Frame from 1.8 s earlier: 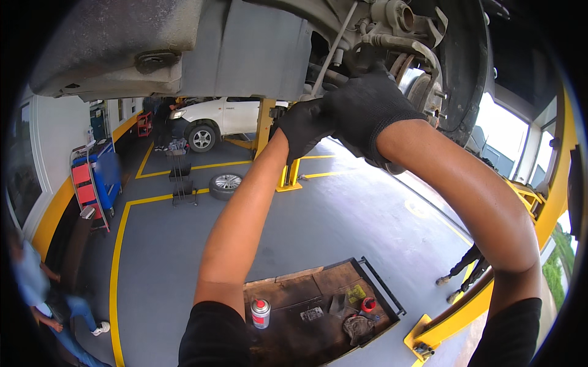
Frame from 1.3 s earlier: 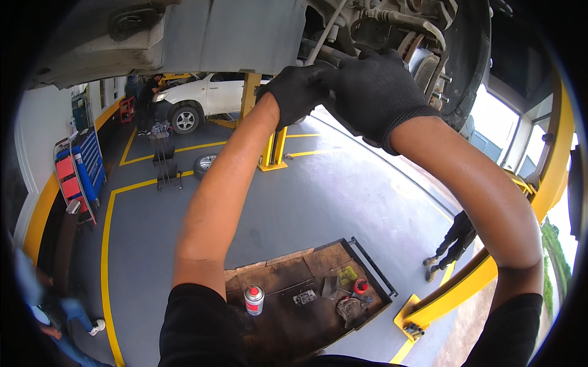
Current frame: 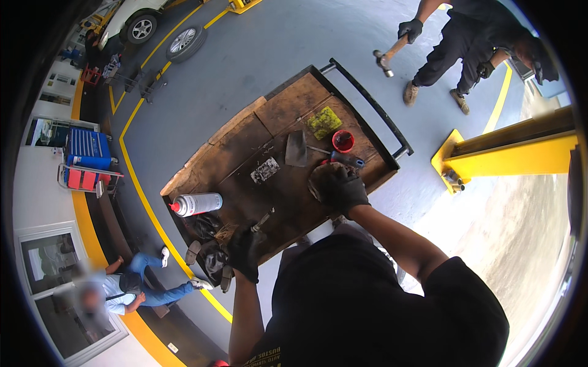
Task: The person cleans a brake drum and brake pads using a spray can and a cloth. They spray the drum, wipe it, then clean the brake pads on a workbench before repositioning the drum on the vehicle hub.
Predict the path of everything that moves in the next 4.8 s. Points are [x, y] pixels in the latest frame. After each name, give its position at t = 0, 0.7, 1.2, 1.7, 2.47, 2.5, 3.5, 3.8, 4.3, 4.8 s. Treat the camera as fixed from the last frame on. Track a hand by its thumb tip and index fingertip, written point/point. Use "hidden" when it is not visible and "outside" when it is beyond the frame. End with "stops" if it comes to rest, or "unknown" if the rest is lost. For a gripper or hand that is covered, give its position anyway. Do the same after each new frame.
metal caliper slide pin: [263, 220] hidden hidden hidden hidden hidden [284, 210] [299, 205] stops
dirty cloth rag: [319, 183] [277, 212] [294, 230] [301, 233] [297, 229] [295, 229] [336, 186] stops
left hand: [255, 234]/[252, 224] [276, 221]/[274, 207] [275, 231]/[278, 223] [285, 233]/[282, 229] [281, 233]/[279, 230] [280, 230]/[279, 230] [275, 223]/[278, 223] [289, 214]/[287, 206] [295, 214]/[291, 205] [295, 218]/[292, 211]
right hand: [324, 190]/[326, 171] [307, 221]/[287, 193] [292, 231]/[281, 216] [301, 242]/[292, 231] [302, 240]/[293, 223] [302, 237]/[292, 219] [341, 169]/[343, 154] [346, 139]/[352, 136] [352, 138]/[356, 137] [347, 134]/[352, 135]

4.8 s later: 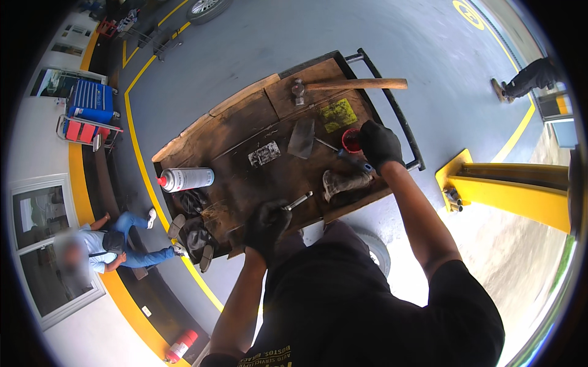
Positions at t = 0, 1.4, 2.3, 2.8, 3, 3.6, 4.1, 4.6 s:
metal caliper slide pin: [299, 201] [314, 167] [298, 189] [260, 197] [255, 194] [228, 200] [226, 204] [244, 197]
small grease brush: [356, 139] [346, 161] [325, 185] [279, 189] [268, 182] [239, 197] [241, 194] [356, 140]
left hand: [287, 214]/[285, 205] [307, 181]/[300, 165] [292, 203]/[284, 180] [257, 207]/[253, 187] [244, 207]/[241, 188] [225, 210]/[217, 194] [212, 215]/[206, 204] [227, 210]/[223, 190]
right hand: [360, 133]/[365, 135] [362, 185]/[359, 179] [347, 203]/[337, 195] [306, 210]/[295, 203] [294, 202]/[277, 193] [267, 213]/[245, 205] [262, 212]/[244, 203] [366, 149]/[366, 149]

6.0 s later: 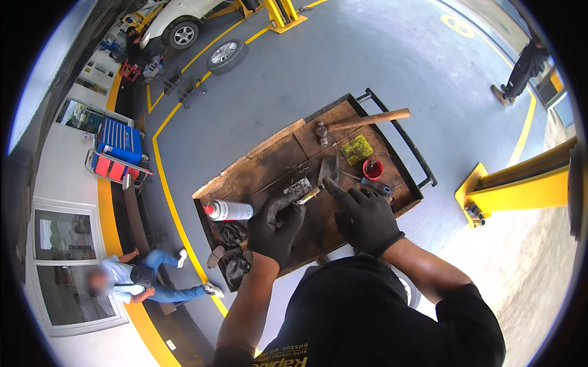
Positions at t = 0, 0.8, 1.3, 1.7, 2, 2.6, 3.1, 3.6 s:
metal caliper slide pin: [309, 195] [305, 188] [302, 203] [283, 213] [280, 224] [270, 212] [264, 211] [91, 116]
left hand: [299, 210]/[295, 196] [284, 203]/[293, 205] [296, 215]/[290, 201] [273, 226]/[275, 217] [267, 238]/[267, 231] [254, 228]/[257, 217] [251, 215]/[261, 213] [91, 135]/[97, 124]
right hand: [342, 217]/[330, 181] [334, 204]/[303, 194] [335, 203]/[307, 185] [312, 234]/[288, 215] [302, 234]/[281, 218] [328, 243]/[310, 221] [300, 214]/[264, 200] unknown

